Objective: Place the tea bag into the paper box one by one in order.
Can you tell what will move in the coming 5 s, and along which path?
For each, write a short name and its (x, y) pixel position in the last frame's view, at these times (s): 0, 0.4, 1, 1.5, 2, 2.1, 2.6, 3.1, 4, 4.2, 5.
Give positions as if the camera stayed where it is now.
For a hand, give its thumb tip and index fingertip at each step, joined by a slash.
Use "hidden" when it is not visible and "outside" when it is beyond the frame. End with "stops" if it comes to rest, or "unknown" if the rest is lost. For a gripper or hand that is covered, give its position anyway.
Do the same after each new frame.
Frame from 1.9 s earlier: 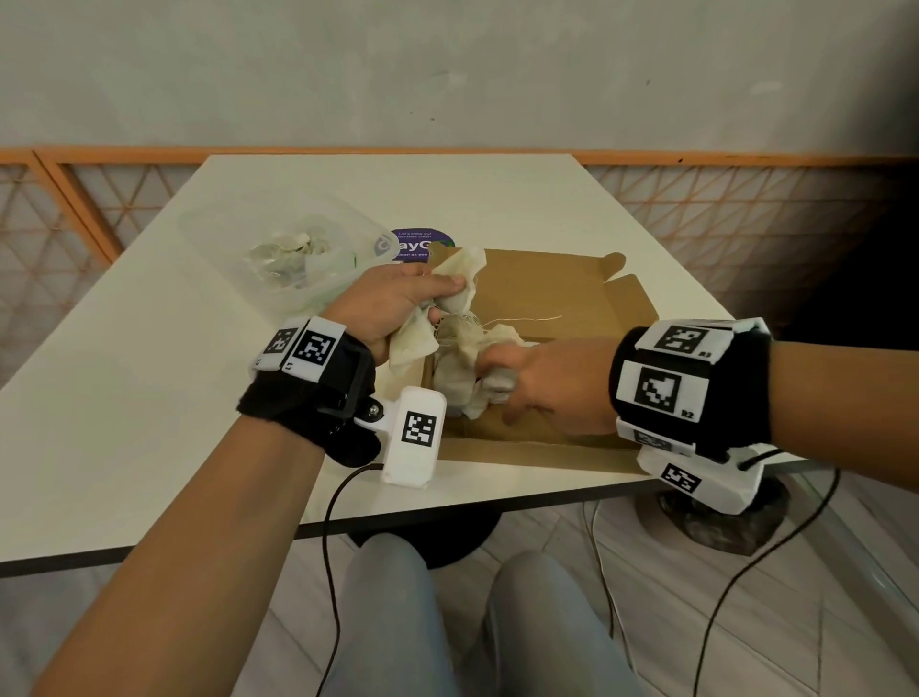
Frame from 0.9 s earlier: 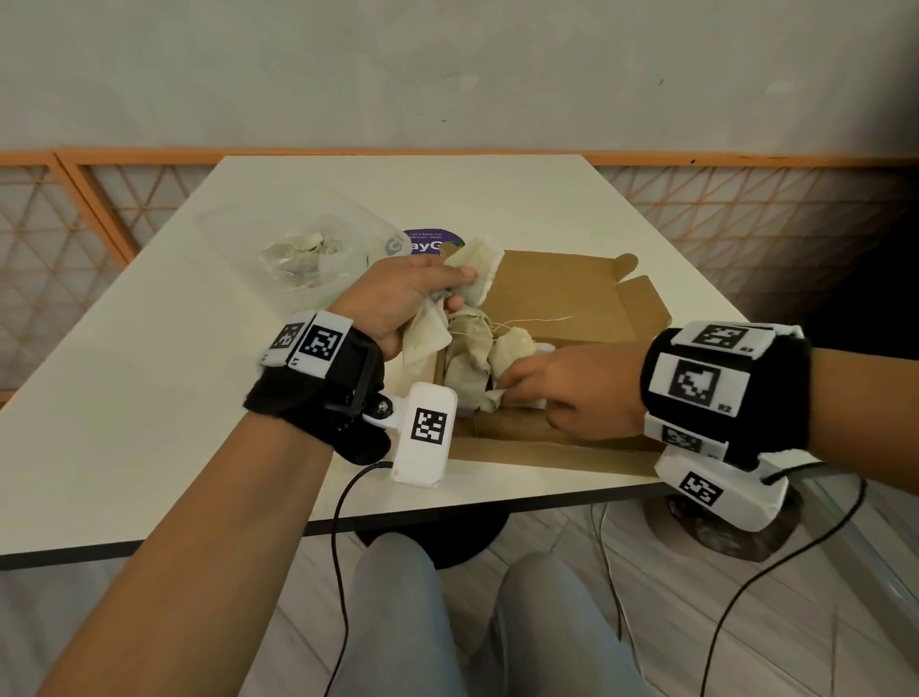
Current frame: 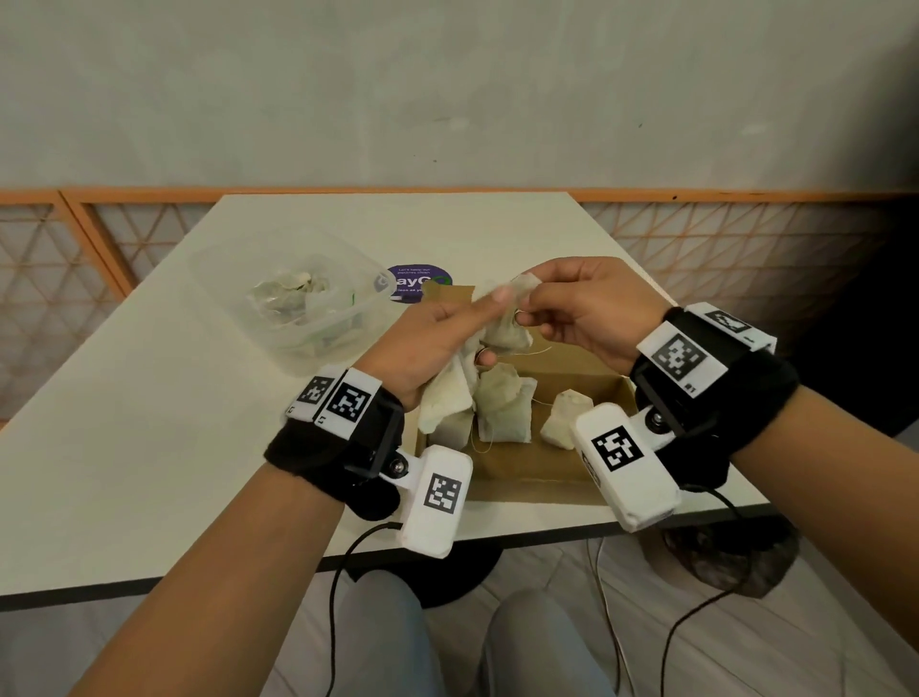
bunch of tea bags: (451, 388) (448, 392) (451, 388) (433, 382) (419, 379) (432, 375) (474, 370) (443, 384) (393, 406) (403, 415) (398, 398)
white tea bag: (507, 316) (502, 325) (514, 321) (491, 312) (507, 320) (510, 318) (549, 320) (655, 351) (587, 431) (570, 438) (558, 403)
left hand: (510, 295)/(517, 327) (511, 308)/(518, 330) (499, 298)/(510, 317) (474, 292)/(484, 299) (482, 302)/(489, 297) (495, 302)/(497, 299) (529, 288)/(526, 286) (606, 375)/(604, 346) (429, 364)/(416, 340) (437, 380)/(422, 347) (420, 346)/(410, 319)
right hand: (516, 304)/(509, 294) (507, 306)/(503, 299) (495, 279)/(499, 276) (512, 308)/(510, 297) (529, 291)/(531, 291) (524, 289)/(524, 289) (540, 299)/(538, 292) (638, 331)/(634, 323) (561, 412)/(560, 404) (562, 419)/(554, 409) (562, 363)/(562, 335)

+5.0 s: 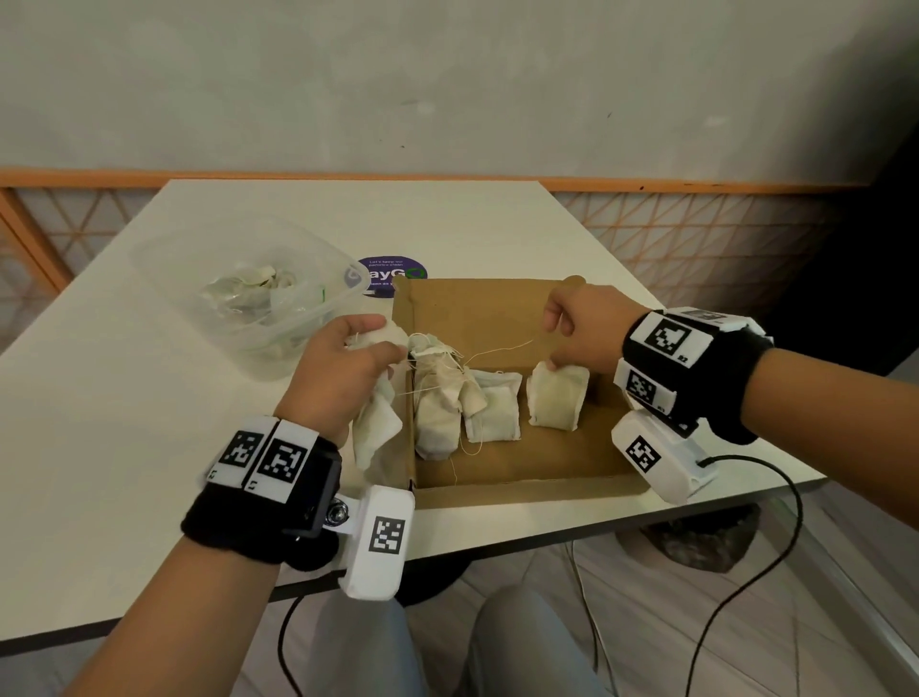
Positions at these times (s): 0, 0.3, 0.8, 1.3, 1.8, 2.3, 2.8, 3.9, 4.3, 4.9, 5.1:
bunch of tea bags: (378, 402) (387, 315) (411, 314) (370, 306) (337, 322) (359, 335) (448, 354) (480, 354) (444, 345) (422, 360) (425, 358)
white tea bag: hidden hidden hidden hidden hidden (407, 332) (508, 309) (533, 458) (512, 457) (514, 431) (555, 406)
small crumpled tea bag: (471, 392) (477, 372) (488, 341) hidden hidden hidden hidden hidden hidden hidden hidden
left hand: (400, 346)/(388, 317) (404, 288)/(401, 267) (433, 286)/(438, 276) (393, 284)/(384, 303) (356, 292)/(349, 307) (386, 307)/(388, 330) (463, 308)/(476, 330) (507, 336)/(506, 342) (458, 320)/(458, 332) (432, 328)/(433, 342) (434, 329)/(437, 346)
right hand: (548, 360)/(548, 331) (473, 425)/(466, 415) (492, 339)/(484, 335) (423, 360)/(413, 363) (355, 519)/(375, 528) (410, 348)/(402, 322) (518, 298)/(509, 295) (538, 313)/(540, 312) (534, 405)/(503, 400) (505, 405)/(503, 400) (571, 396)/(567, 388)

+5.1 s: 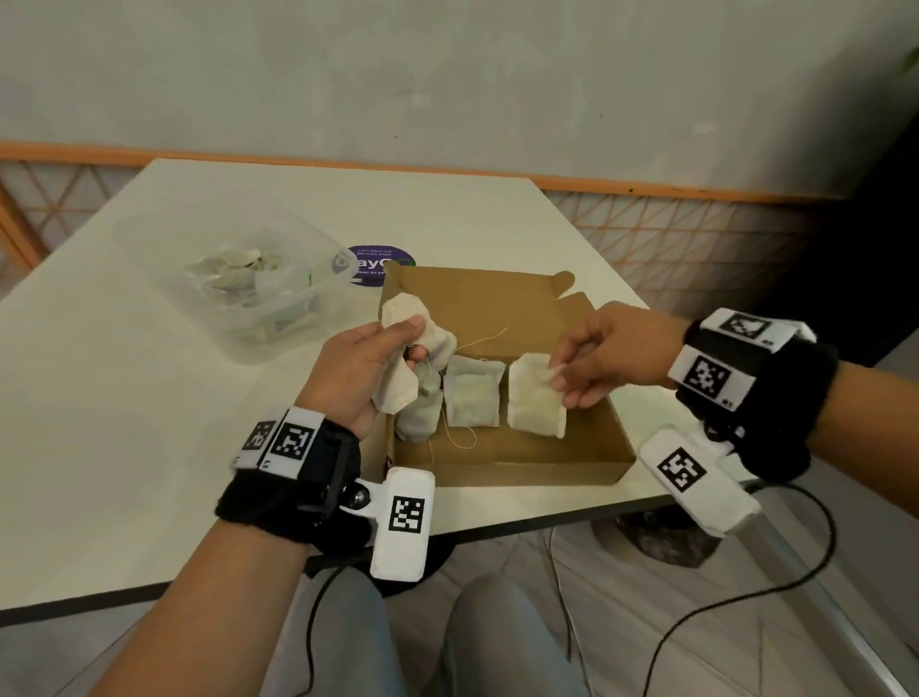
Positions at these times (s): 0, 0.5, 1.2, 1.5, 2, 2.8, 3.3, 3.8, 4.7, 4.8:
bunch of tea bags: (411, 345) (410, 349) (407, 349) (408, 351) (408, 350) (410, 351) (410, 352) (415, 346) (453, 304) (457, 303)
white tea bag: hidden hidden hidden hidden hidden hidden hidden hidden (491, 325) (510, 321)
left hand: (421, 316)/(424, 333) (422, 318)/(428, 328) (424, 321)/(428, 334) (422, 322)/(427, 335) (422, 322)/(429, 335) (424, 324)/(430, 335) (425, 324)/(429, 338) (429, 316)/(434, 329) (466, 280)/(471, 248) (452, 311)/(464, 257)
right hand: (554, 386)/(550, 378) (560, 383)/(556, 370) (550, 397)/(545, 377) (560, 423)/(552, 414) (562, 402)/(550, 401) (492, 402)/(484, 383) (472, 400)/(474, 398) (492, 363)/(491, 347) (482, 329)/(469, 319) (499, 325)/(489, 314)

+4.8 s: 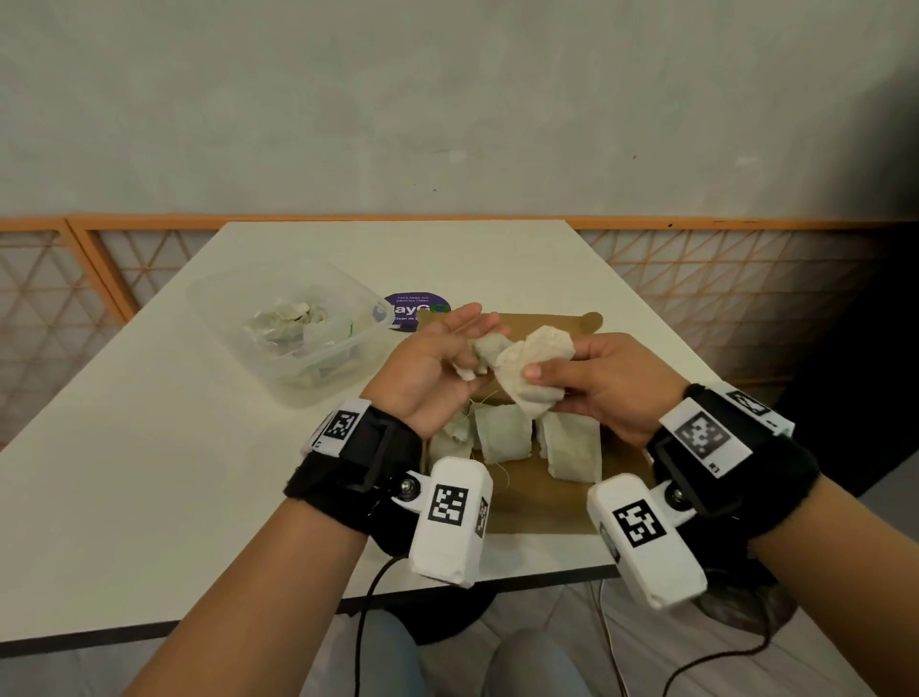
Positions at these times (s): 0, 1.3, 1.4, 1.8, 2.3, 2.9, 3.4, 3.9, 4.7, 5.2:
bunch of tea bags: (482, 352) (455, 353) (468, 357) (468, 349) (472, 353) (470, 357) (471, 352) (488, 359) (478, 401) (472, 397)
white tea bag: (534, 369) (547, 343) (542, 330) (527, 322) (546, 348) (535, 378) (517, 393) (546, 354) (512, 352) (499, 350)
left hand: (477, 360)/(488, 309) (451, 351)/(474, 331) (496, 322)/(503, 342) (511, 322)/(511, 328) (482, 342)/(483, 331) (493, 338)/(501, 336) (482, 342)/(486, 318) (497, 352)/(489, 347) (501, 349)/(521, 350) (488, 347)/(506, 345)
right hand: (523, 373)/(514, 362) (534, 335)/(532, 317) (528, 322)/(533, 308) (523, 312)/(527, 303) (542, 336)/(533, 333) (532, 364)/(538, 331) (525, 374)/(514, 374) (544, 336)/(540, 331) (517, 330)/(522, 322) (519, 320)/(520, 317)

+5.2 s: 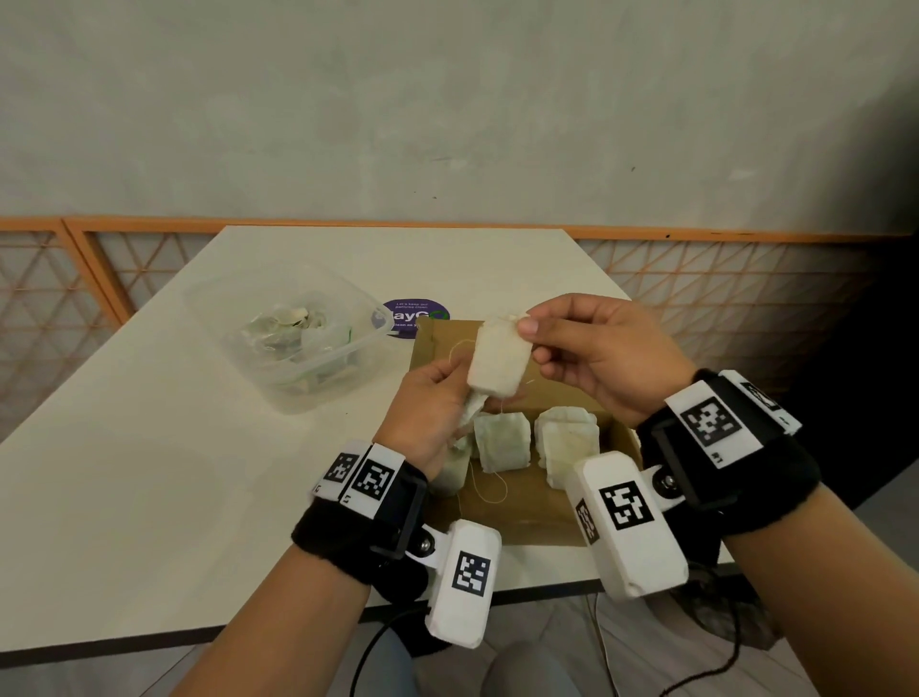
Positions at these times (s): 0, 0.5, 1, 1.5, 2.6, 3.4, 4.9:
bunch of tea bags: (471, 405) (475, 416) (376, 390) hidden hidden hidden (469, 383)
white tea bag: (500, 358) (505, 369) (525, 371) (462, 475) (457, 483) stops
white tea bag: hidden hidden hidden hidden hidden (395, 338) (530, 375)
left hand: (488, 355)/(506, 353) (507, 371)/(518, 375) (395, 360)/(374, 310) (429, 431)/(442, 399) (394, 378)/(399, 353) (399, 342)/(380, 350) (486, 346)/(493, 363)
right hand: (520, 328)/(522, 326) (511, 332)/(515, 333) (526, 360)/(532, 358) (463, 470)/(463, 459) (442, 412)/(439, 399) (449, 413)/(434, 402) (532, 374)/(537, 371)

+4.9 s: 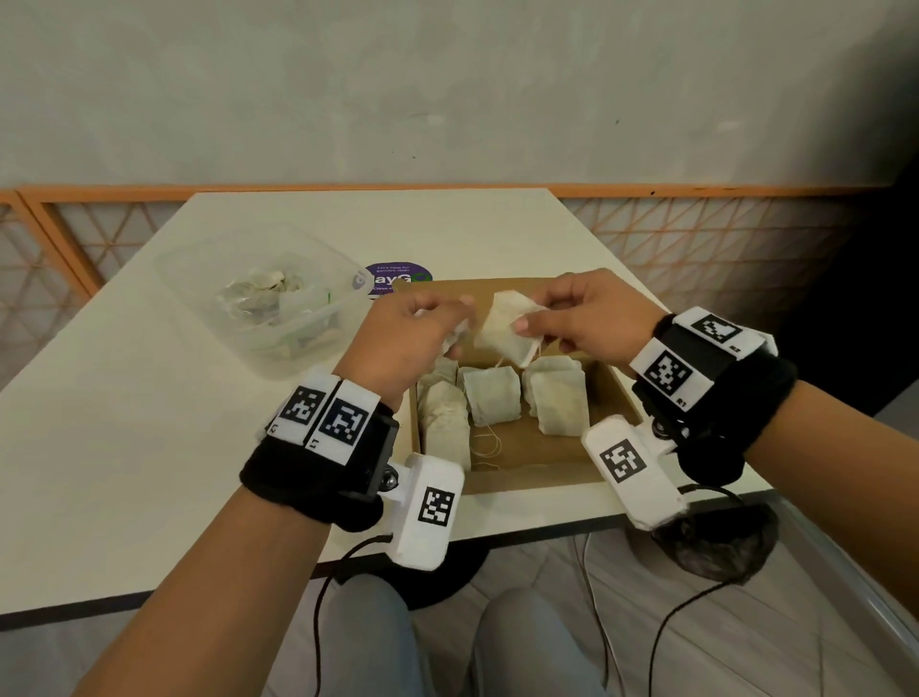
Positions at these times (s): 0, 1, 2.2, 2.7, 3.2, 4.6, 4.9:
bunch of tea bags: (451, 338) (433, 375) (404, 365) (375, 368) (420, 358) hidden hidden
white tea bag: (511, 328) (463, 360) (452, 436) stops
left hand: (467, 300)/(474, 316) (453, 358)/(454, 307) (405, 353)/(398, 310) (373, 351)/(369, 309) (416, 348)/(419, 304) (549, 400)/(543, 398) (566, 398)/(556, 409)
right hand: (514, 326)/(518, 323) (459, 330)/(471, 348) (459, 415)/(455, 410) (444, 420)/(442, 424) (446, 327)/(459, 340) (605, 384)/(598, 365) (615, 354)/(615, 337)

